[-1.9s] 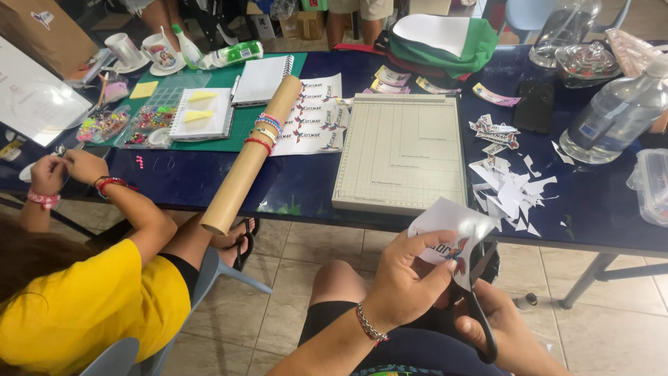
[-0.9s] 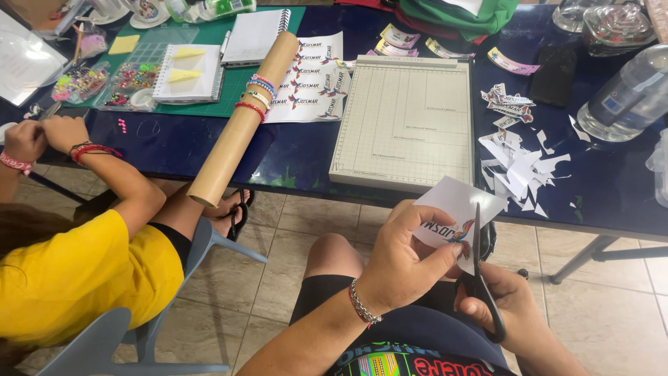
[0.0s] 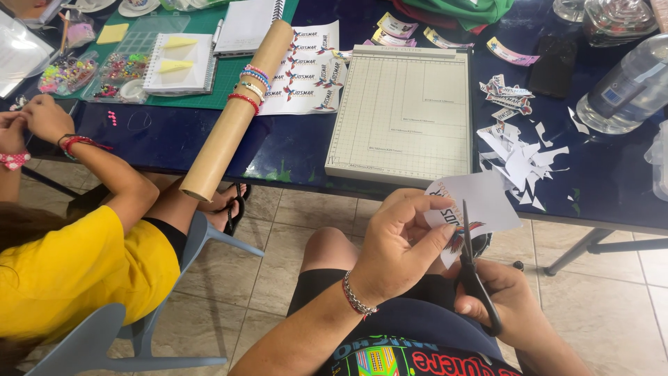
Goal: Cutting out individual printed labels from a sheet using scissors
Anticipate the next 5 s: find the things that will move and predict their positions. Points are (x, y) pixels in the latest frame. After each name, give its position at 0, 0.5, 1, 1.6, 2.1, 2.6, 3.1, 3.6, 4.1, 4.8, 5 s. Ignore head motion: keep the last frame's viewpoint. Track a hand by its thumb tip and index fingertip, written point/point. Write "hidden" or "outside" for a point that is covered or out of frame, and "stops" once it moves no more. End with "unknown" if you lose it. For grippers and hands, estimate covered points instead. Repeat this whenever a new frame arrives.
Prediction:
black-handled scissors: (469, 267) (473, 268) (487, 263) (489, 261) (486, 256) (490, 254) (493, 252) (497, 248) (495, 248) (486, 259) (485, 259)
single JOSMAR label: (461, 212) (468, 217) (471, 217) (473, 220) (472, 215) (465, 201) (468, 211) (471, 213) (468, 214) (467, 206) (467, 206)
left hand: (448, 228)/(448, 205) (458, 237)/(459, 217) (461, 238)/(463, 217) (467, 242)/(466, 222) (470, 238)/(465, 216) (458, 228)/(450, 202) (457, 236)/(456, 210) (470, 246)/(462, 224) (467, 244)/(459, 224) (451, 231)/(450, 207) (447, 226)/(449, 204)
right hand: (460, 304)/(450, 282) (465, 300)/(448, 273) (476, 291)/(458, 262) (474, 282)/(461, 274) (469, 276)/(464, 292) (480, 286)/(460, 263) (483, 286)/(466, 248) (488, 276)/(468, 261) (488, 277)/(472, 259) (477, 290)/(458, 262) (477, 292)/(457, 266)

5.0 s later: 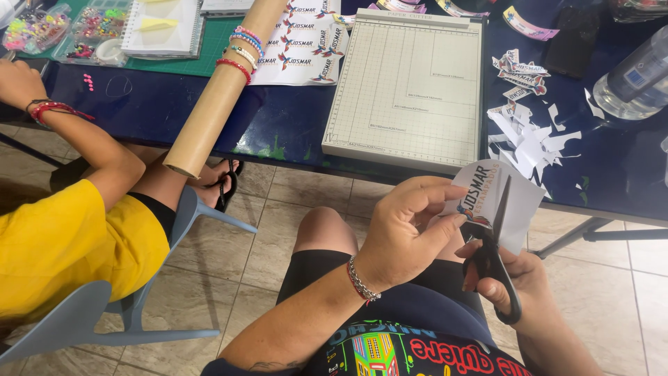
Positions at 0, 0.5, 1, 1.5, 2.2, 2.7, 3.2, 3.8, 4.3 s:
black-handled scissors: (493, 251) (490, 251) (488, 253) (482, 254) (478, 248) (478, 246) (483, 237) (512, 220) (556, 149)
single JOSMAR label: (482, 196) (480, 194) (484, 194) (491, 198) (481, 200) (479, 199) (483, 194) (521, 171) (589, 91)
left hand: (458, 216)/(463, 193) (457, 214)/(461, 189) (454, 212)/(467, 192) (455, 206)/(457, 191) (461, 216)/(456, 207) (462, 217)/(458, 206) (470, 214)/(461, 207) (506, 199)/(498, 187) (575, 114)/(567, 106)
right hand: (483, 286)/(461, 256) (481, 286)/(460, 258) (480, 292)/(463, 264) (475, 292)/(463, 269) (480, 287)/(447, 254) (476, 281)/(451, 249) (475, 268)/(457, 244) (496, 245)/(482, 228) (531, 159)/(522, 165)

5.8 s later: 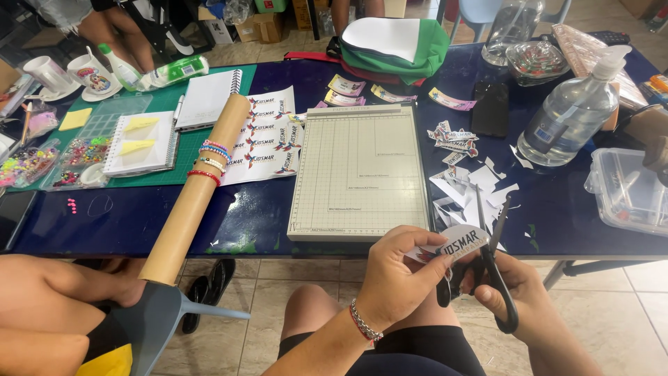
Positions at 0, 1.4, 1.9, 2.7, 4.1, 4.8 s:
black-handled scissors: (490, 261) (481, 275) (487, 268) (472, 279) (468, 284) (470, 284)
single JOSMAR label: (457, 243) (447, 232) (455, 232) (439, 227) (450, 250) (452, 255)
left hand: (449, 259)/(444, 242) (433, 237)/(431, 217) (438, 242)/(429, 236) (421, 222)/(406, 216) (439, 240)/(431, 229) (438, 246)/(431, 236)
right hand: (480, 289)/(461, 264) (477, 310)/(464, 291) (479, 299)/(464, 281) (465, 317)/(457, 299) (463, 314)/(445, 295) (463, 312)/(446, 290)

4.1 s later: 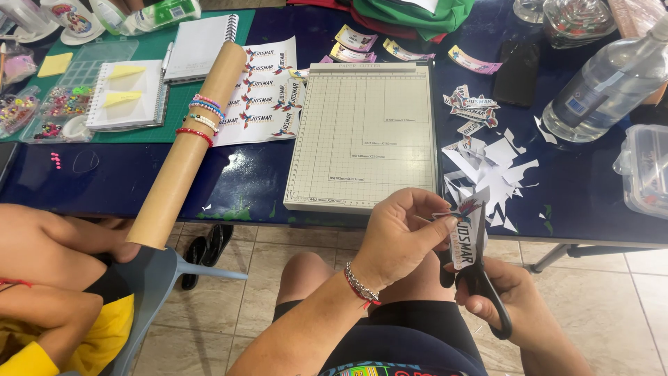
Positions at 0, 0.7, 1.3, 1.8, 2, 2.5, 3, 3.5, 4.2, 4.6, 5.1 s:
black-handled scissors: (479, 269) (481, 269) (480, 269) (480, 266) (479, 264) (483, 258) (482, 259) (485, 253) (491, 190) (491, 217) (487, 227)
single JOSMAR label: (466, 234) (467, 239) (468, 249) (468, 255) (469, 255) (478, 258) (481, 264) (500, 254) (504, 172) (453, 197) (451, 233)
left hand: (454, 222)/(445, 210) (452, 229)/(445, 217) (459, 232)/(453, 223) (460, 237)/(453, 224) (461, 236)/(453, 224) (466, 238)/(462, 230) (470, 228)/(465, 234) (472, 226)/(467, 233) (486, 151)/(480, 161) (458, 172)/(465, 165) (460, 207)/(457, 197)
right hand: (472, 302)/(452, 279) (472, 299)/(453, 273) (473, 299)/(451, 270) (470, 297)/(450, 262) (466, 297)/(447, 261) (458, 284)/(457, 262) (458, 286)/(458, 271) (462, 275)/(466, 260) (469, 208)/(469, 200) (492, 249)/(466, 222) (481, 268)/(461, 236)

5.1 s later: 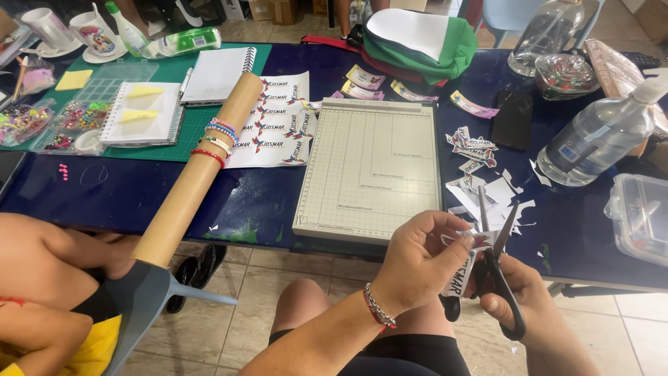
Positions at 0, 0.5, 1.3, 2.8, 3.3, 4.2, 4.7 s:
black-handled scissors: (493, 261) (496, 262) (491, 266) (496, 267) (497, 276) (510, 261) (547, 215)
single JOSMAR label: (462, 265) (468, 270) (458, 264) (466, 269) (460, 239) (467, 210) (472, 140)
left hand: (471, 240)/(468, 231) (473, 245)/(470, 238) (466, 239)/(457, 225) (470, 248)/(454, 232) (464, 234)/(450, 213) (493, 209)/(484, 192) (495, 137)/(492, 136)
right hand: (489, 301)/(467, 268) (488, 298)/(466, 265) (488, 304)/(467, 274) (488, 304)/(473, 276) (492, 314)/(480, 291) (500, 290)/(496, 276) (530, 230)/(524, 225)

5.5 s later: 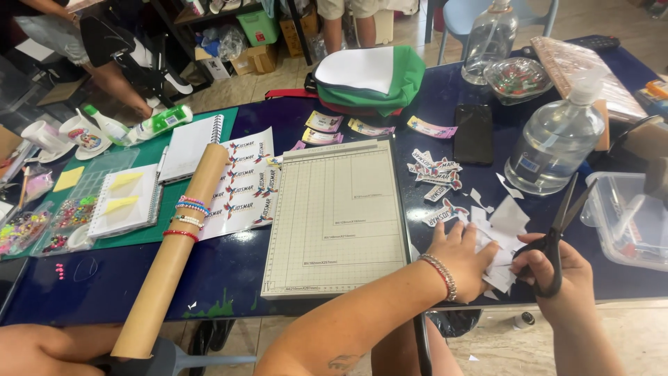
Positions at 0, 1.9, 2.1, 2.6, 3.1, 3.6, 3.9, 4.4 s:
black-handled scissors: (552, 238) hidden hidden (440, 320) outside outside outside outside
paper strip with two JOSMAR labels: (268, 194) (236, 198) (238, 224) (383, 369) outside outside outside outside
pile of white paper scraps: (493, 242) (502, 224) stops
left hand: (492, 288)/(494, 244) (215, 210)/(219, 207) (210, 272)/(223, 259) outside outside outside outside outside

